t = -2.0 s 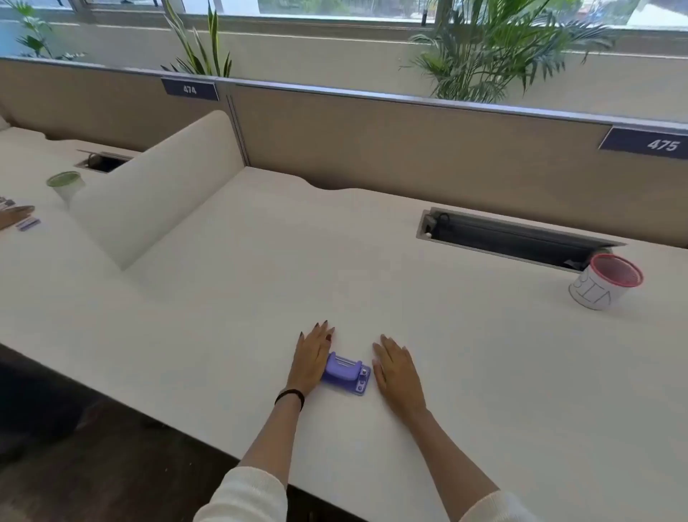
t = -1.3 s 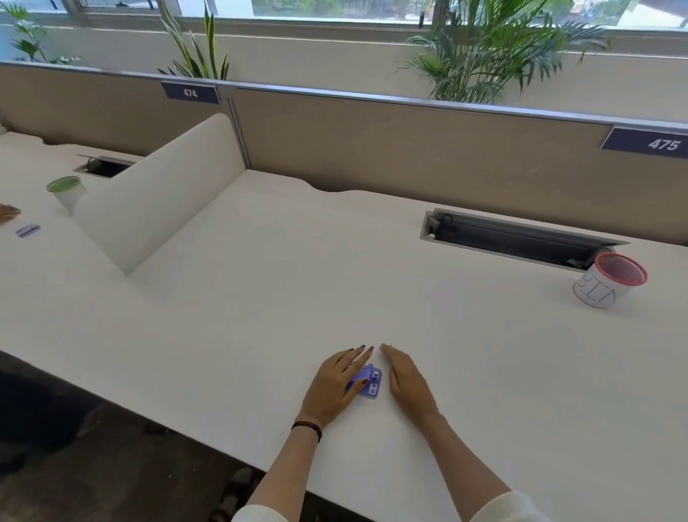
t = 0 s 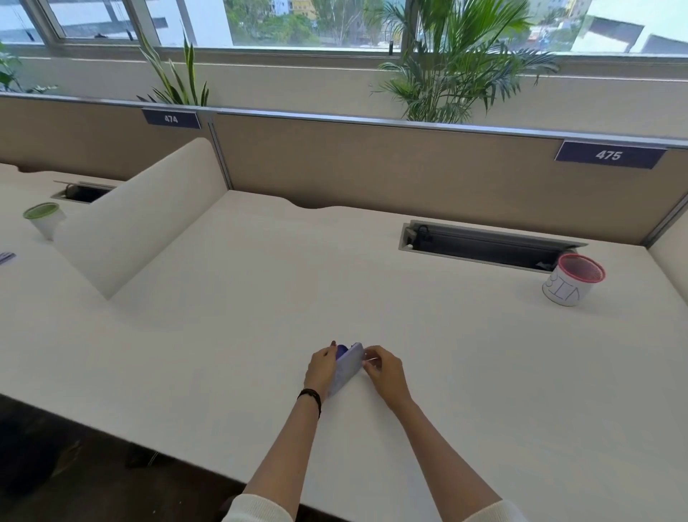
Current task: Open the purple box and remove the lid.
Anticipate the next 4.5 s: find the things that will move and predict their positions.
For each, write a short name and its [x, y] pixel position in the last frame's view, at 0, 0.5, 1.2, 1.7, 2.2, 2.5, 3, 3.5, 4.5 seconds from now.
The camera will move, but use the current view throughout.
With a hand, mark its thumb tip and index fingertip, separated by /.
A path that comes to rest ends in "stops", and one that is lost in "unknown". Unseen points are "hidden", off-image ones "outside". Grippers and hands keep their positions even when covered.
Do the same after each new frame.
purple hole punch box: [343, 362] [371, 353] [401, 336] [413, 335] [412, 330] [411, 326] [418, 333] stops
translucent plastic lid: [347, 368] [373, 350] [403, 332] [416, 331] [414, 326] [414, 317] [421, 320] [419, 324] [425, 318]
left hand: [334, 344]/[343, 358] [370, 342]/[380, 350] [399, 328]/[410, 332] [408, 324]/[420, 332] [412, 326]/[420, 330] [407, 323]/[419, 325] [412, 327]/[424, 330] [414, 327]/[425, 332] [418, 324]/[428, 328]
right hand: [369, 364]/[363, 357] [390, 335]/[391, 333] [422, 313]/[421, 314] [440, 307]/[438, 311] [437, 307]/[434, 308] [438, 301]/[433, 303] [445, 300]/[440, 301] [444, 305]/[439, 307] [450, 300]/[445, 302]

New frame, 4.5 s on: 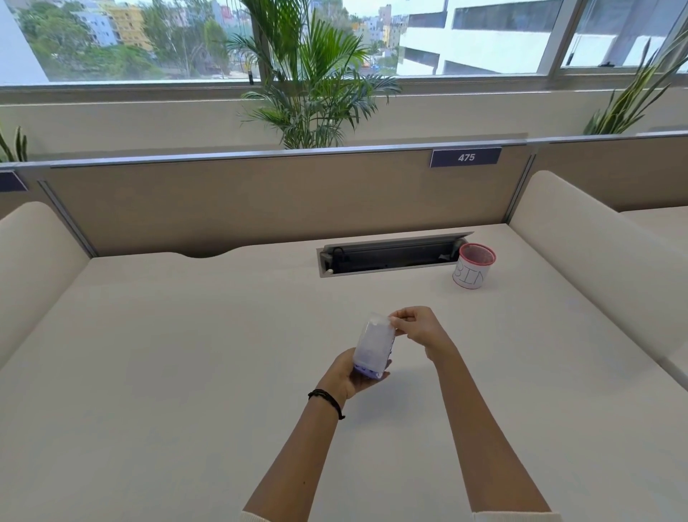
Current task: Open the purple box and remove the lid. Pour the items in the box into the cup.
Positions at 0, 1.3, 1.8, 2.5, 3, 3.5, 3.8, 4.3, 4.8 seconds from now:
purple hole punch box: [372, 356] [380, 356] [388, 357] [390, 372] [331, 375] [345, 386] [369, 378] [404, 337] [441, 317]
translucent plastic lid: [374, 344] [384, 348] [396, 351] [408, 357] [400, 445] [397, 485] [418, 496] stops
white paper punch bits: hidden hidden hidden hidden [333, 371] [347, 382] [368, 374] [404, 334] [440, 314]
left hand: [369, 352]/[379, 353] [378, 350]/[388, 352] [382, 352]/[393, 355] [386, 363]/[398, 363] [327, 381]/[336, 372] [341, 390]/[350, 380] [366, 386]/[372, 378] [408, 347]/[416, 338] [437, 325]/[445, 320]
right hand: [393, 319]/[388, 322] [401, 326]/[397, 328] [410, 327]/[405, 328] [411, 331]/[406, 331] [396, 431]/[397, 427] [402, 482]/[397, 482] [412, 469]/[395, 471] [425, 356]/[433, 340] [434, 330]/[459, 310]

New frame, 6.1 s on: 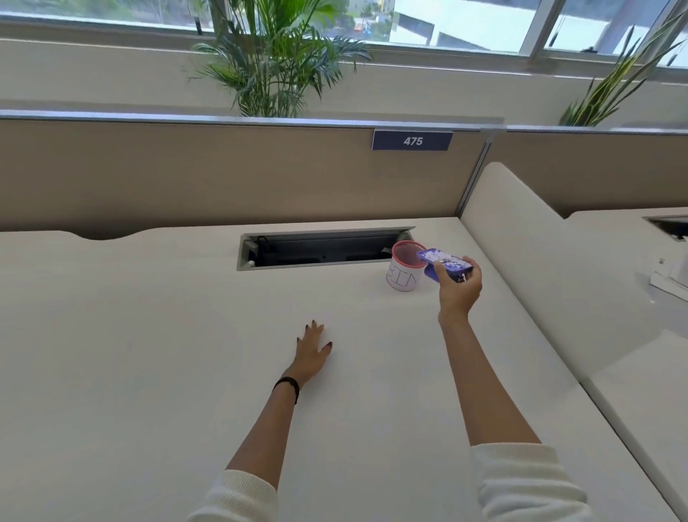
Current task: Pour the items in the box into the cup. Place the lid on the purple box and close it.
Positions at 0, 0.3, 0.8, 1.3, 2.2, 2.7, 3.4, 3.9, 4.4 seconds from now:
purple hole punch box: [445, 265] [442, 255] [433, 248] [413, 246] [415, 248] [427, 256] [355, 341] [299, 363] [250, 384]
white paper punch bits: [443, 258] [439, 249] [420, 250] hidden hidden hidden hidden hidden hidden
left hand: [329, 341]/[322, 324] [325, 336]/[317, 319] [323, 331]/[315, 315] [323, 333]/[316, 316] [323, 336]/[315, 315] [319, 340]/[319, 326] [301, 372]/[313, 365] [281, 373]/[300, 363] [225, 382]/[251, 375]
right hand: [437, 263]/[461, 259] [433, 253]/[457, 245] [425, 248]/[446, 230] [412, 257]/[405, 227] [415, 257]/[409, 227] [419, 260]/[439, 240] [358, 347]/[368, 322] [299, 369]/[314, 344] [250, 414]/[265, 377]

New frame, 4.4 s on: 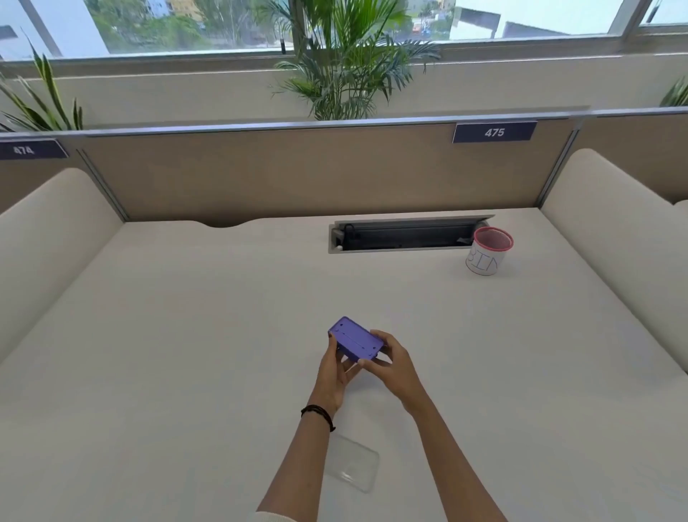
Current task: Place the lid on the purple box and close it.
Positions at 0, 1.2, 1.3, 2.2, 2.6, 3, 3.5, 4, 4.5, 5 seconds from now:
purple hole punch box: [356, 339] [327, 370] [329, 375] [342, 386] [336, 385] [334, 384] [332, 379] [331, 375] [342, 378] [352, 363]
translucent plastic lid: [353, 463] [331, 452] [331, 452] [343, 362] [326, 368] [324, 372] [321, 373] [323, 372] [338, 375] [352, 362]
left hand: [335, 335]/[353, 334] [308, 365]/[325, 363] [308, 369]/[326, 365] [327, 376]/[344, 378] [331, 380]/[346, 377] [332, 378]/[347, 379] [334, 378]/[348, 377] [334, 378]/[350, 379] [334, 370]/[343, 372] [343, 355]/[355, 353]
right hand: [359, 360]/[368, 333] [338, 448]/[355, 429] [341, 448]/[355, 432] [361, 366]/[358, 370] [345, 364]/[343, 375] [330, 367]/[341, 357] [320, 367]/[336, 347] [330, 372]/[344, 348] [354, 353]/[349, 354] [374, 362]/[368, 365]

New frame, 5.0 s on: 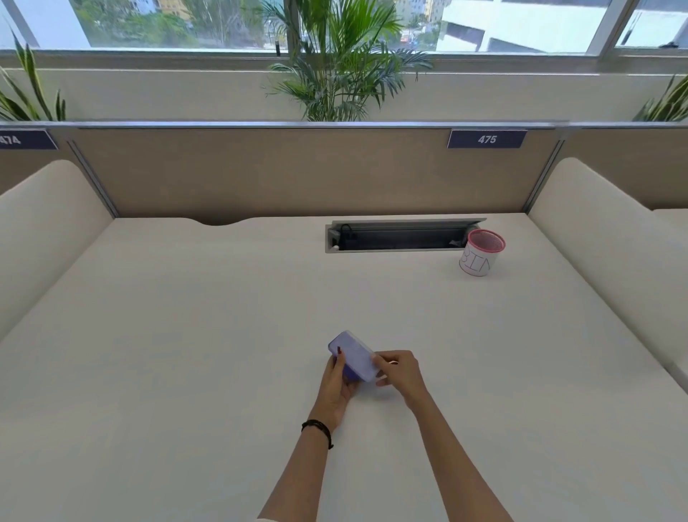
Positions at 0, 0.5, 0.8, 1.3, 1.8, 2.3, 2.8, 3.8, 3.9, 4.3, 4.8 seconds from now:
purple hole punch box: [353, 360] [358, 353] [357, 351] [357, 353] [356, 352] [361, 354] [365, 347] [321, 412] [318, 418] [314, 430] [317, 430]
translucent plastic lid: [355, 356] [360, 350] [359, 347] [361, 346] [359, 350] [365, 352] [372, 345] hidden hidden hidden hidden
left hand: [343, 351]/[355, 349] [350, 349]/[359, 346] [347, 344]/[359, 343] [345, 344]/[353, 339] [355, 345]/[357, 339] [362, 343]/[357, 335] [374, 358]/[369, 332] [328, 425]/[322, 391] [326, 434]/[317, 400] [325, 442]/[311, 410] [336, 444]/[318, 405]
right hand: [374, 358]/[368, 361] [379, 354]/[374, 352] [377, 349]/[373, 348] [379, 347]/[377, 348] [376, 352]/[375, 355] [382, 355]/[379, 359] [386, 327]/[361, 349] [324, 393]/[320, 396] [318, 400]/[317, 403] [313, 410]/[309, 414] [320, 410]/[324, 409]

